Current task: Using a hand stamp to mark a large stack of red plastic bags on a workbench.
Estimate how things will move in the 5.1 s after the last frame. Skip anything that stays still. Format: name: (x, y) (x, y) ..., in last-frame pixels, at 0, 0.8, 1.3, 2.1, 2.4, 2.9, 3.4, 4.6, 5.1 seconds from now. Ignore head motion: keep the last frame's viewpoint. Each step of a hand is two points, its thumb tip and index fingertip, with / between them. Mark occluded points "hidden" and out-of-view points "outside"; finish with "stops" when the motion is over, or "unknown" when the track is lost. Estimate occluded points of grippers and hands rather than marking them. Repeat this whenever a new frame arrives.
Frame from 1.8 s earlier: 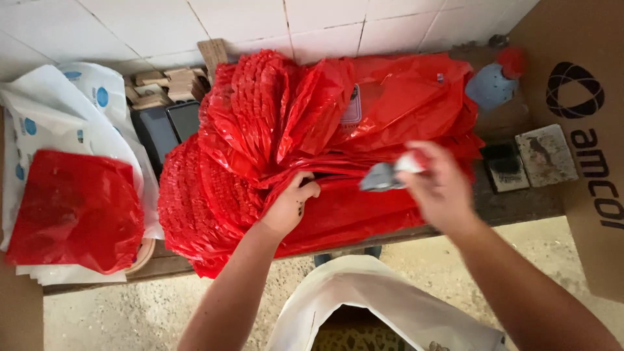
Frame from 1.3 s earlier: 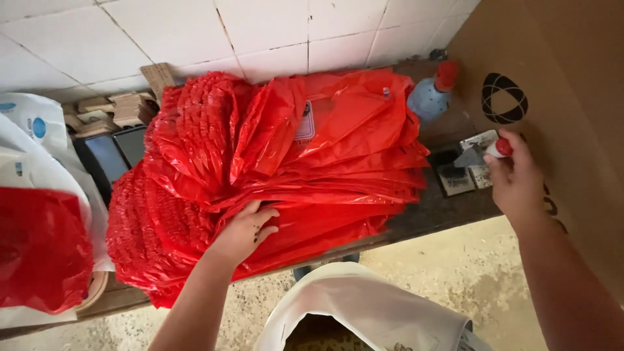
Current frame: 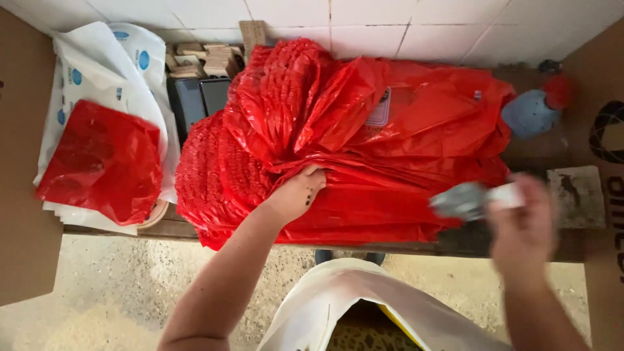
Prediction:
grey hand stamp with red and white handle: (478, 200) (358, 189) (375, 198) (361, 181) (368, 181) (374, 213) (351, 193) (381, 188) (348, 190)
left hand: (308, 194)/(315, 182) (330, 176)/(324, 178) (330, 181)/(330, 181) (340, 229)/(343, 214) (328, 207)/(337, 194) (329, 199)/(333, 187) (324, 212)/(329, 201) (323, 195)/(332, 175) (324, 207)/(330, 199)
right hand: (496, 206)/(515, 180) (363, 196)/(369, 171) (393, 190)/(390, 170) (378, 168)/(370, 151) (384, 168)/(382, 150) (376, 223)/(390, 198) (351, 199)/(355, 178) (387, 195)/(405, 167) (351, 195)/(353, 175)

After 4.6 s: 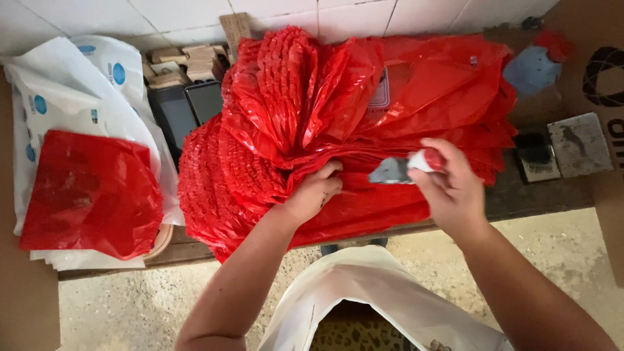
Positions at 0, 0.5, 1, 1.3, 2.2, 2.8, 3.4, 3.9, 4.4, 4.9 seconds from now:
grey hand stamp with red and white handle: (406, 168) (367, 176) (397, 194) (367, 175) (361, 177) (410, 184) (383, 161) (593, 137) (566, 132) (508, 157)
left hand: (339, 186)/(344, 163) (339, 198)/(344, 189) (335, 167)/(341, 162) (343, 189)/(341, 185) (341, 174)/(339, 171) (336, 179)/(338, 174) (328, 182)/(334, 167) (339, 176)/(341, 171) (325, 195)/(330, 185) (308, 189)/(324, 186)
right hand: (414, 173)/(428, 141) (370, 181)/(370, 160) (399, 206)/(407, 180) (368, 182)/(369, 159) (359, 183)/(362, 161) (417, 191)/(432, 160) (386, 161)/(395, 132) (600, 144)/(621, 120) (571, 135)/(581, 115) (530, 161)/(545, 134)

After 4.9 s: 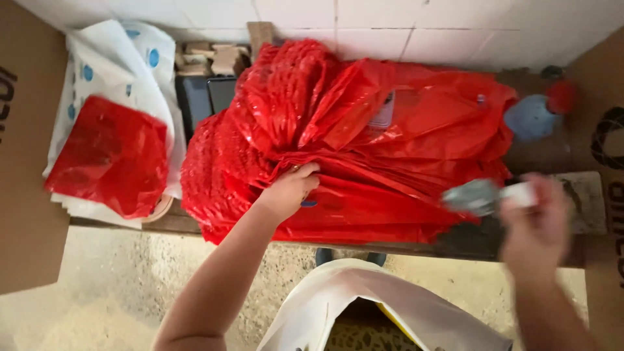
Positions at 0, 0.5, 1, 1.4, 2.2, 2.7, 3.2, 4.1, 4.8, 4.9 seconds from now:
grey hand stamp with red and white handle: (487, 197) (343, 196) (384, 195) (375, 181) (352, 196) (352, 214) (393, 193) (398, 202) (393, 200) (371, 209)
large stack of red plastic bags: (341, 149) (342, 147) (337, 147) (338, 150) (339, 153) (336, 153) (336, 155) (335, 156) stops
left hand: (297, 191)/(312, 191) (304, 182)/(317, 173) (315, 182)/(321, 170) (316, 209)/(318, 197) (315, 216)/(321, 202) (320, 182)/(318, 180) (324, 208)/(324, 204) (331, 191)/(328, 187) (330, 202)/(327, 197) (340, 190)/(333, 181)
right hand: (508, 205)/(526, 182) (341, 204)/(349, 181) (396, 191)/(411, 170) (393, 173)/(391, 156) (351, 202)/(354, 179) (353, 224)/(358, 203) (402, 199)/(420, 171) (406, 212)/(429, 183) (401, 208)/(422, 179) (373, 219)/(384, 194)

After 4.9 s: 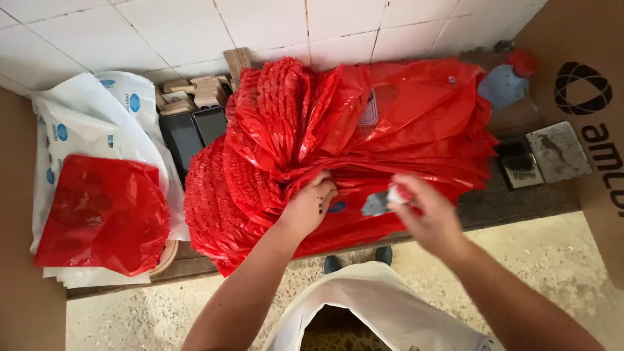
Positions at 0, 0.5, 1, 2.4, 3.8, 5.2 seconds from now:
grey hand stamp with red and white handle: (386, 199) (386, 175) (565, 137) (369, 199) (396, 184) (379, 198)
large stack of red plastic bags: (333, 163) (337, 164) (335, 166) (348, 155) (336, 160) (333, 161)
left hand: (349, 191)/(338, 184) (351, 230)/(348, 207) (345, 225)/(346, 213) (336, 225)/(342, 203) (333, 214)/(328, 212) (311, 222)/(332, 203)
right hand: (391, 208)/(395, 182) (387, 176)/(391, 148) (571, 141)/(586, 117) (370, 207)/(368, 186) (407, 187)/(418, 156) (380, 198)/(394, 175)

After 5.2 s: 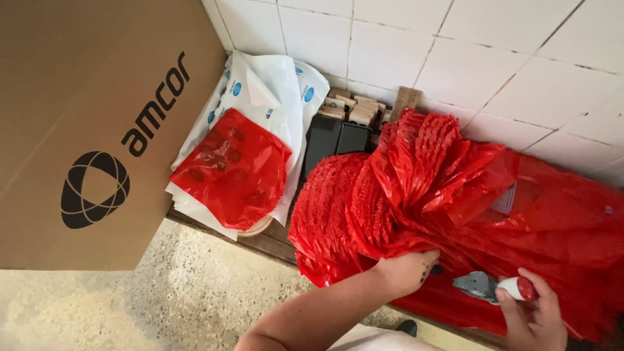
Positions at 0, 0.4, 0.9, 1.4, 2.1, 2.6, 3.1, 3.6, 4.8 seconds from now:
grey hand stamp with red and white handle: (492, 288) (495, 270) (449, 162) (430, 162) (431, 168) (438, 178) (499, 257) (489, 289) outside
large stack of red plastic bags: (447, 224) (447, 224) (440, 220) (439, 221) (455, 231) (473, 236) (469, 232) (463, 234) (460, 241)
left hand: (396, 268)/(425, 263) (427, 267)/(435, 249) (418, 276)/(433, 255) (403, 268)/(418, 258) (414, 273)/(422, 262) (429, 277)/(438, 266) (428, 279)/(439, 258) (428, 284)/(443, 255) (442, 273)/(432, 273)
right hand: (495, 289)/(520, 274) (505, 268)/(525, 250) (430, 149)/(424, 114) (405, 156)/(397, 133) (414, 154)/(402, 133) (424, 161)/(416, 132) (485, 230)/(493, 212) (485, 296)/(506, 277) outside

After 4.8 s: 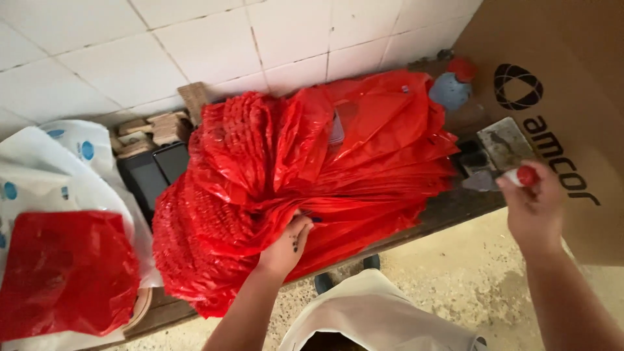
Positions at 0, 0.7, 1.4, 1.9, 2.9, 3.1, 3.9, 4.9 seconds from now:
grey hand stamp with red and white handle: (498, 179) (465, 166) (496, 132) (485, 126) (397, 187) (410, 207) (345, 214) (339, 226)
large stack of red plastic bags: (304, 190) (309, 184) (308, 186) (314, 180) (316, 177) (315, 178) (318, 173) (318, 173)
left hand: (310, 224)/(303, 229) (329, 226)/(322, 208) (339, 223)/(329, 196) (330, 226)/(324, 197) (317, 228)/(317, 231) (314, 223)/(313, 228) (332, 216)/(329, 201) (331, 211)/(327, 202)
right hand: (502, 180)/(519, 166) (481, 160)/(490, 147) (497, 135)/(506, 118) (489, 123)/(500, 106) (403, 187)/(413, 165) (415, 206)/(425, 187) (367, 207)/(361, 210) (347, 233)/(341, 213)

